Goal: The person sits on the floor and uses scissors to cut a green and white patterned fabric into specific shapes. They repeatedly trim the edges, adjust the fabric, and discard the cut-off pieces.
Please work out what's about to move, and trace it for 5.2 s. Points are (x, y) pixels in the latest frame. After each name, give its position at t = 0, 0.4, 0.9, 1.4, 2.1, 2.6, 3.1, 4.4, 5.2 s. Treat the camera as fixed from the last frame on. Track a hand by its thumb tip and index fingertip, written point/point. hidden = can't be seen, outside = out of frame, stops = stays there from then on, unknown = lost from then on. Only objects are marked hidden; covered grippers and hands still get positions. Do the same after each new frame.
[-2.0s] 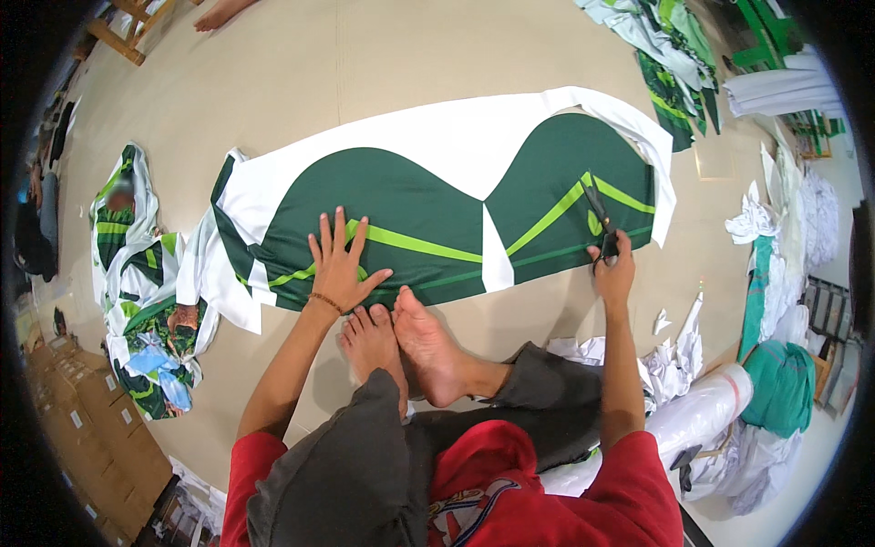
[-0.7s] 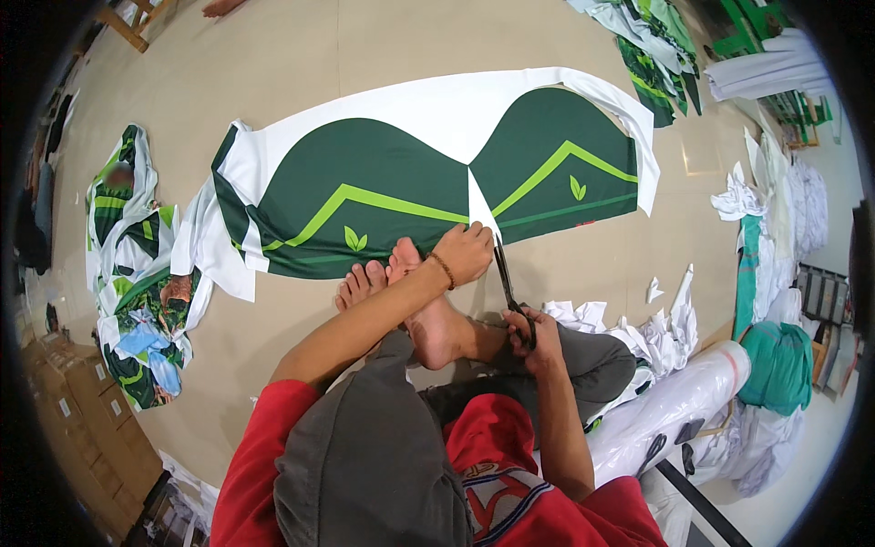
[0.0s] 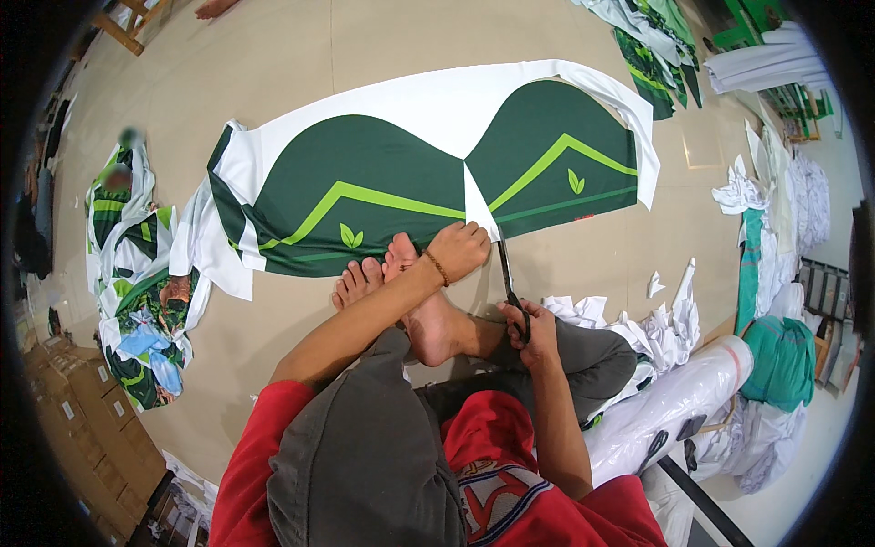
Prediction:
black scissors: (511, 293) (514, 291) (524, 274) (521, 266) (512, 250) (503, 238) (498, 224) (560, 257) (485, 284)
green and white printed fabric sheet: (409, 172) (406, 172) (409, 170) (412, 169) (411, 170) (410, 170) (409, 169) (376, 203) (379, 213)
left hand: (477, 251)/(477, 246) (477, 249)/(475, 246) (477, 250)/(471, 247) (476, 250)/(468, 249) (472, 255)/(468, 250) (474, 258)/(468, 251) (474, 257)/(468, 251) (427, 208)/(417, 193) (464, 241)/(461, 237)
right hand: (520, 303)/(504, 303) (519, 300)/(507, 301) (524, 290)/(520, 290) (522, 280)/(518, 280) (525, 264)/(509, 261) (514, 249)/(500, 248) (509, 230)/(495, 237) (562, 273)/(552, 272) (478, 302)/(471, 308)

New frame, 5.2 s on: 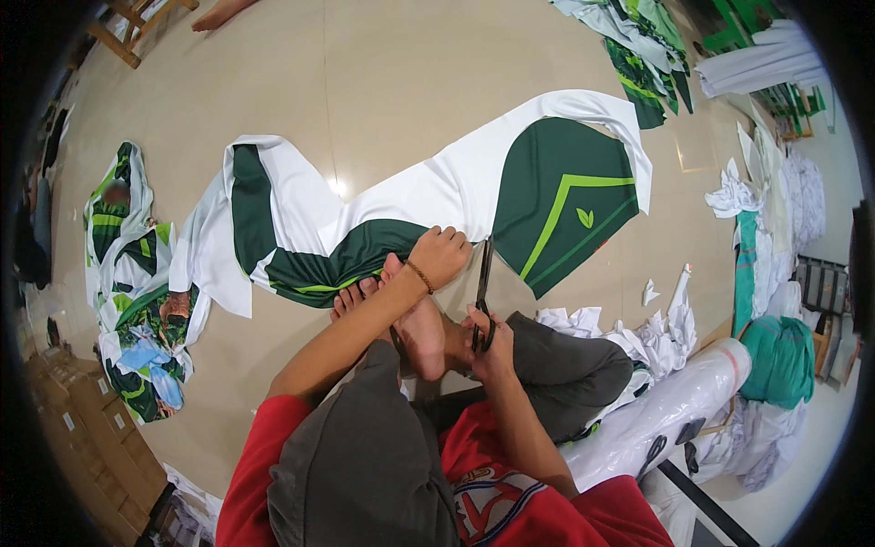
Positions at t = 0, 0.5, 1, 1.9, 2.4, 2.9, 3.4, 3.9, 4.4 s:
black scissors: (481, 298) (481, 291) (477, 290) (475, 292) (487, 279) (489, 276) (491, 265) (498, 248) (500, 231)
right hand: (474, 316)/(468, 322) (488, 294)/(475, 300) (475, 299)/(466, 299) (465, 303)/(462, 306) (476, 292)/(473, 291) (484, 284)/(478, 285) (492, 273)/(478, 272) (489, 281)/(488, 260) (489, 262)/(485, 245)

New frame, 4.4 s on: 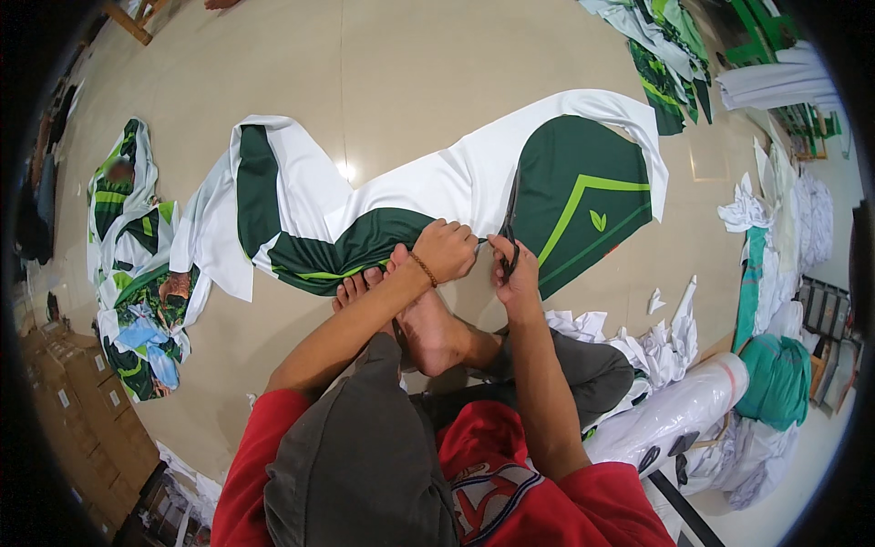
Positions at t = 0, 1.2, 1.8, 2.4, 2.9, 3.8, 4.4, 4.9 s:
black scissors: (509, 228) (505, 196) (530, 206) (535, 245) (542, 232) (570, 219) (505, 212) (596, 213)
green and white printed fabric sheet: (383, 219) (381, 220) (376, 220) (345, 228) (345, 228) (345, 228) (348, 217) (395, 153)
green sleeve panel with leaf print: (577, 200) (577, 200) (577, 200) (500, 257) (144, 479) hidden hidden hidden
left hand: (470, 252)/(461, 248) (466, 253)/(460, 250) (467, 254)/(458, 252) (481, 280)/(495, 241) (142, 460)/(142, 442) (207, 459)/(190, 454) (315, 209)/(307, 189) (358, 172)/(349, 136)
right hand: (496, 259)/(493, 241) (488, 197)/(493, 203) (513, 215)/(519, 216) (507, 287)/(513, 264) (538, 248)/(537, 240) (567, 235)/(565, 224) (516, 247)/(519, 218) (583, 222)/(593, 213)

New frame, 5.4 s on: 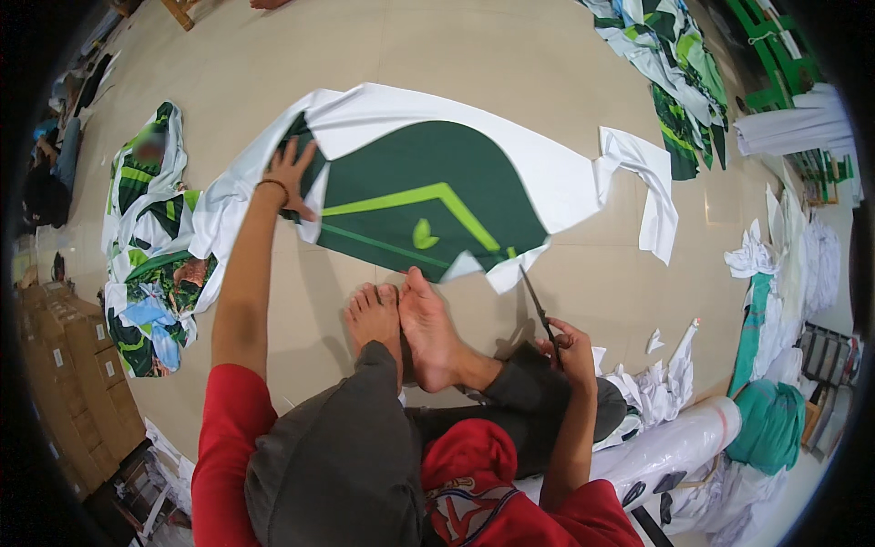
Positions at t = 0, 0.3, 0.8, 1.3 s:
black scissors: (543, 317) (568, 285) (592, 233) (524, 332)
green and white printed fabric sheet: (403, 181) (396, 182) (417, 174) (427, 177)
left hand: (310, 222)/(316, 142) (354, 209)/(328, 151) (381, 220)/(364, 167) (393, 214)/(369, 175)
right hand: (542, 341)/(549, 323) (560, 308)/(568, 291) (590, 241)/(587, 244) (528, 345)/(519, 346)

